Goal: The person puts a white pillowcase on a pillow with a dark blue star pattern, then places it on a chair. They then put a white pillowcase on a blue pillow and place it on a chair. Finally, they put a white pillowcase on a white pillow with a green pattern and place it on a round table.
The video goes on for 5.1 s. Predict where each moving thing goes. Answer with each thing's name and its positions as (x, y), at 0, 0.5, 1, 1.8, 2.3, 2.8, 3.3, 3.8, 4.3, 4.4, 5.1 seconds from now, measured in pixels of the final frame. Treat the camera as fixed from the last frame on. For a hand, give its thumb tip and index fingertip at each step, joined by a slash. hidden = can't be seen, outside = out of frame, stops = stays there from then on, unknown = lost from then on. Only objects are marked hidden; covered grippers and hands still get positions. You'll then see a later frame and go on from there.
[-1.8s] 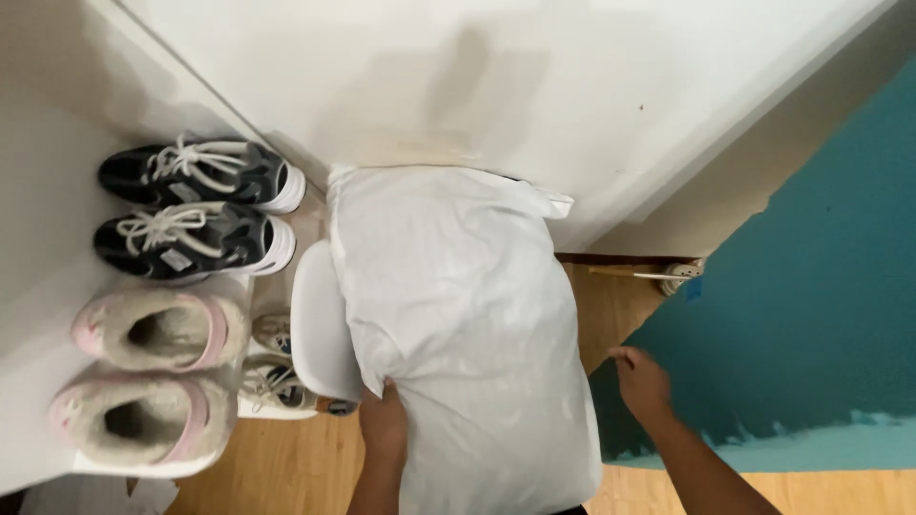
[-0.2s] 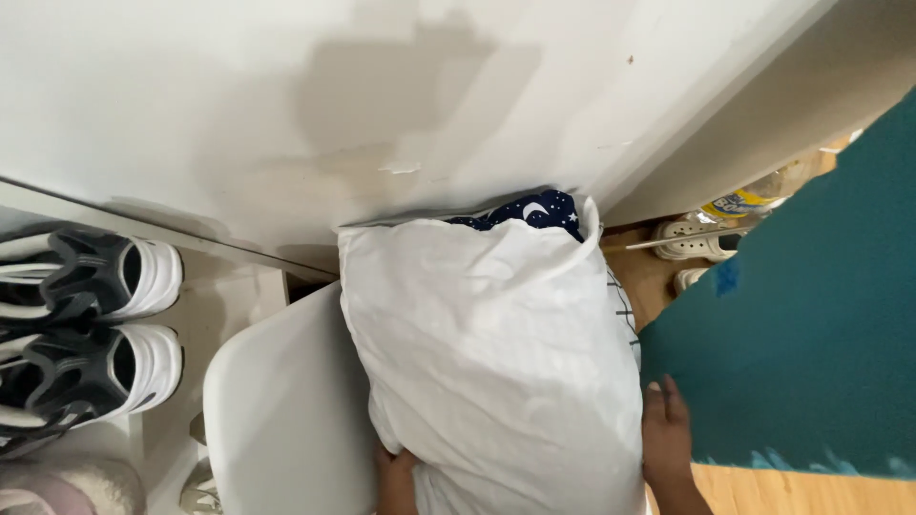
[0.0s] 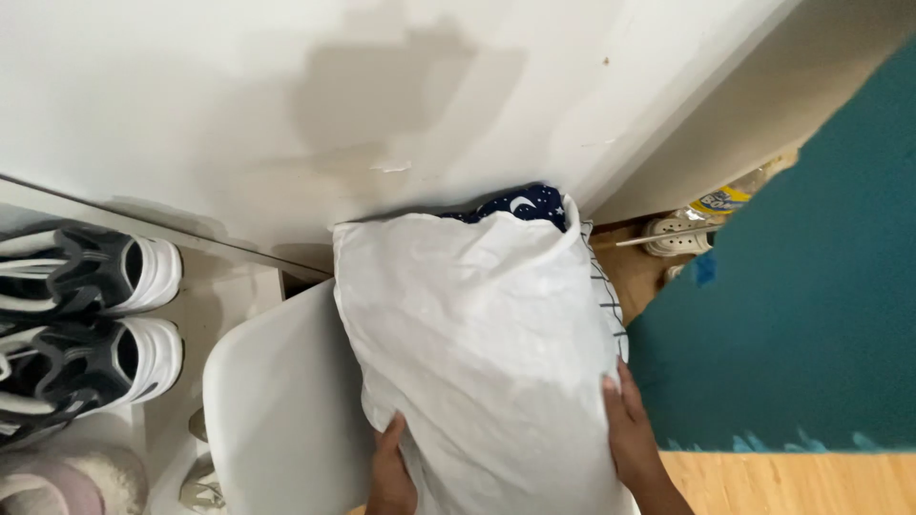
pillow in plain white pillowcase: (487, 372) (454, 341) (351, 384) (351, 384) (351, 384) (351, 384) hidden hidden hidden hidden hidden
left hand: (405, 417)/(406, 406) (359, 378)/(305, 384) (441, 346)/(418, 311) (446, 453)/(440, 389) outside/(525, 476) outside outside outside outside outside outside
right hand: (610, 375)/(618, 365) (562, 351)/(601, 322) (474, 329)/(482, 295) (471, 447)/(501, 402) outside/(559, 513) outside outside outside outside outside outside

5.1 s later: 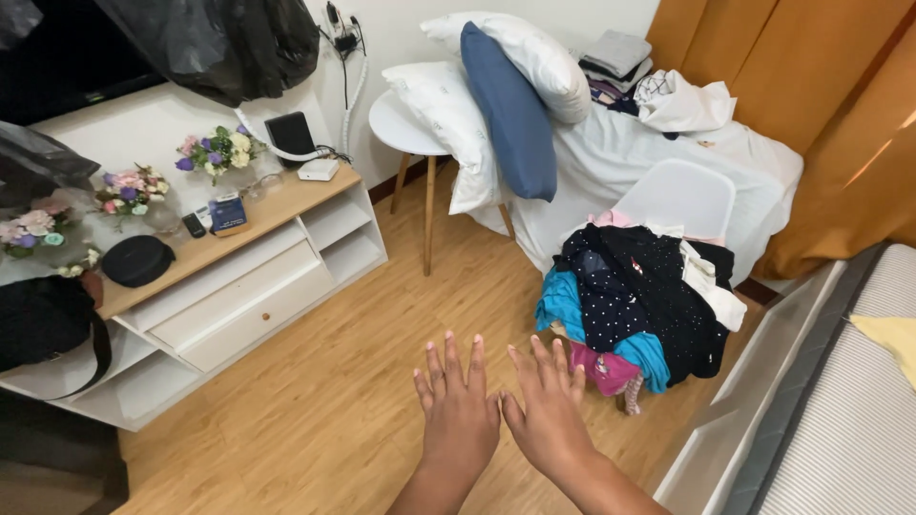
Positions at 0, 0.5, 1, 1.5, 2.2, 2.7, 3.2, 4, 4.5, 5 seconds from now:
left hand: (496, 396)/(475, 339) (465, 340)/(453, 287) (443, 286)/(438, 241) (453, 235)/(453, 195) (493, 181)/(500, 146) (517, 146)/(523, 113) (532, 138)/(545, 111) (599, 137)/(614, 111) (655, 129)/(670, 102) (659, 141)/(669, 119)
right hand: (505, 401)/(514, 350) (480, 342)/(488, 300) (453, 293)/(464, 260) (461, 244)/(473, 212) (500, 192)/(511, 167) (521, 161)/(537, 137) (535, 150)/(557, 131) (603, 155)/(625, 140) (654, 155)/(675, 147) (664, 150)/(675, 145)

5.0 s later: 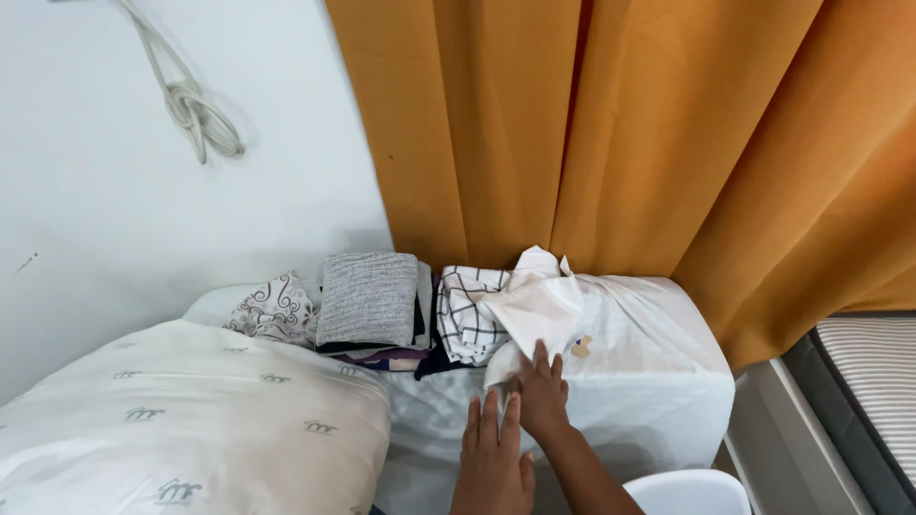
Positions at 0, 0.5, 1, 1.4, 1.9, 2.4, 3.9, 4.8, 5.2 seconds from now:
white pillowcase: (535, 308) (542, 451) outside outside outside outside outside outside outside
left hand: (527, 456)/(511, 395) (526, 468)/(500, 418) outside/(438, 513) outside outside outside outside outside outside
right hand: (511, 380)/(516, 353) (564, 448)/(553, 429) outside outside outside outside outside outside outside

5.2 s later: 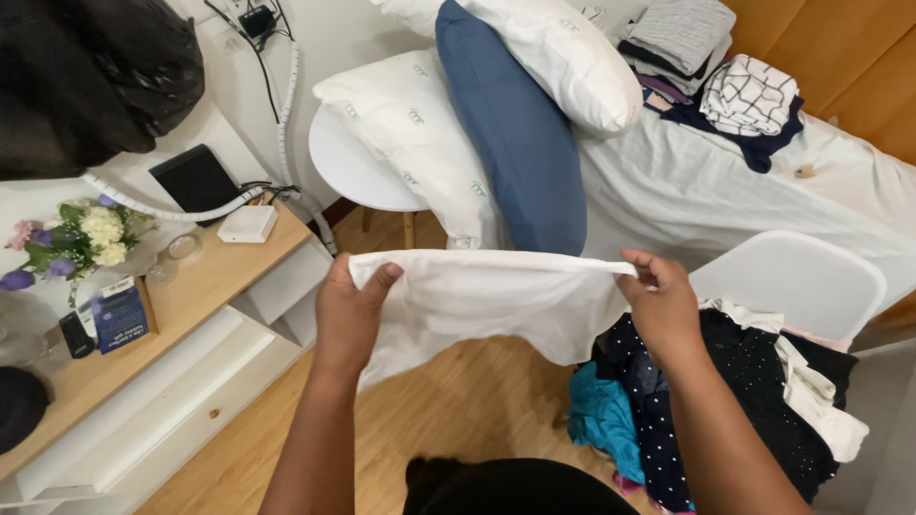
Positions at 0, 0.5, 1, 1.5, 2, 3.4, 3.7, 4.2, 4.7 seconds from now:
white pillowcase: (487, 300) (436, 390) (400, 378) (406, 346) (405, 324) (370, 285) (403, 255) (438, 219) (462, 162)
left hand: (398, 265)/(388, 272) (435, 311)/(450, 324) (394, 338)/(386, 311) (284, 307)/(284, 297) (264, 277)/(285, 278) (249, 205)/(274, 205) (304, 192)/(322, 198) (365, 152)/(381, 164) (495, 78)/(497, 82)
right hand: (621, 276)/(623, 259) (437, 351)/(435, 340) (440, 308)/(428, 312) (569, 275)/(564, 267) (568, 320)/(555, 307) (500, 265)/(505, 249) (499, 230)/(501, 212) (507, 201)/(505, 183) (528, 119)/(525, 97)

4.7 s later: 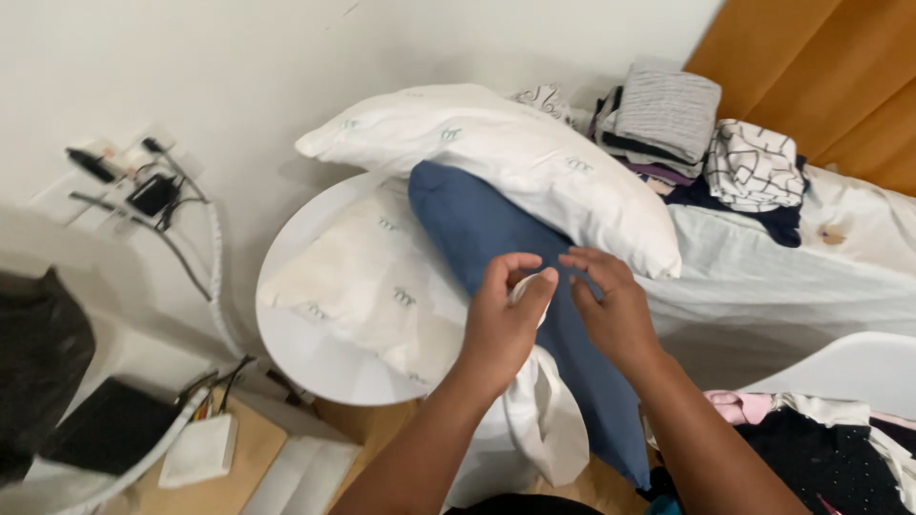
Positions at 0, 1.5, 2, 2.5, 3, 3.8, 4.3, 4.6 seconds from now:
white pillowcase: (541, 403) (521, 351) (532, 355) (604, 405) (645, 407) (789, 506) (797, 481) (786, 486)
white pillow with green pattern: (508, 154) (492, 122) (532, 152) (640, 211) (752, 280) outside outside outside
blue pillow: (537, 279) (538, 283) (563, 313) (614, 333) (698, 363) stops
left hand: (549, 276)/(538, 264) (503, 226)/(534, 249) (519, 227)/(542, 248) (616, 298)/(626, 302) (637, 327)/(622, 320) (799, 454)/(800, 484) (824, 432)/(798, 412) (812, 459)/(792, 451)
right hand: (576, 283)/(564, 257) (608, 142)/(631, 115) (624, 221)/(642, 194) (770, 271)/(786, 263) outside outside (874, 425)/outside (836, 477)/(879, 421)

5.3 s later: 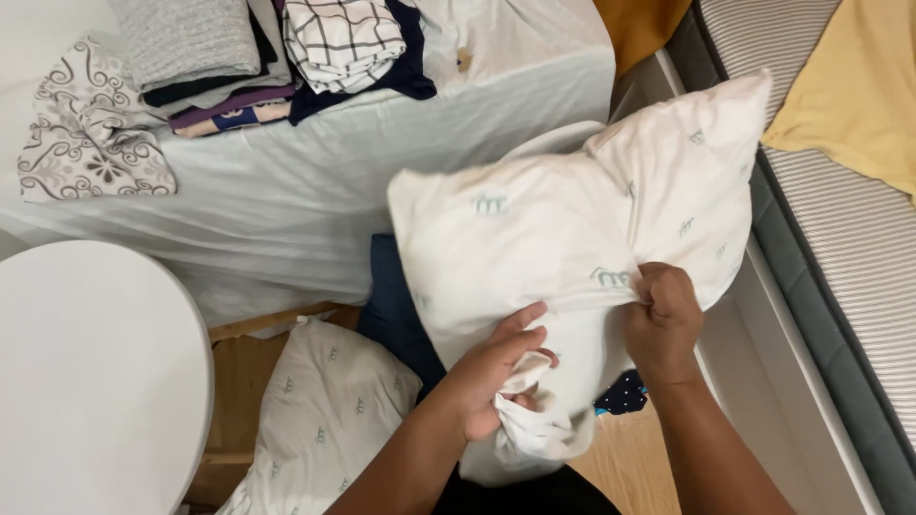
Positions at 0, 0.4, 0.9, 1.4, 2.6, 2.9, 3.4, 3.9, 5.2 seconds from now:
white pillowcase: (532, 422) (514, 436) (490, 469) (373, 479) (327, 397) (329, 356) (323, 327) (348, 319) (296, 408)
white pillow with green pattern: (580, 250) (596, 280) (558, 312) stops
blue pillow: (394, 308) (394, 308) (394, 308) (394, 308) (394, 308) (394, 308) (394, 308) (388, 271) (325, 377)
left hand: (540, 333)/(547, 314) (479, 363)/(487, 362) (428, 419)/(442, 416) (259, 444)/(301, 430) (265, 373)/(305, 381) (264, 344)/(299, 345) (305, 320)/(307, 312) (350, 321)/(357, 308) (313, 428)/(328, 444)
right hand: (631, 286)/(635, 280) (536, 383)/(524, 341) (453, 401)/(446, 386) (390, 450)/(386, 437) (369, 361)/(368, 352) (372, 333)/(373, 323) (386, 296)/(389, 285) (416, 274)/(415, 262) (311, 453)/(315, 446)

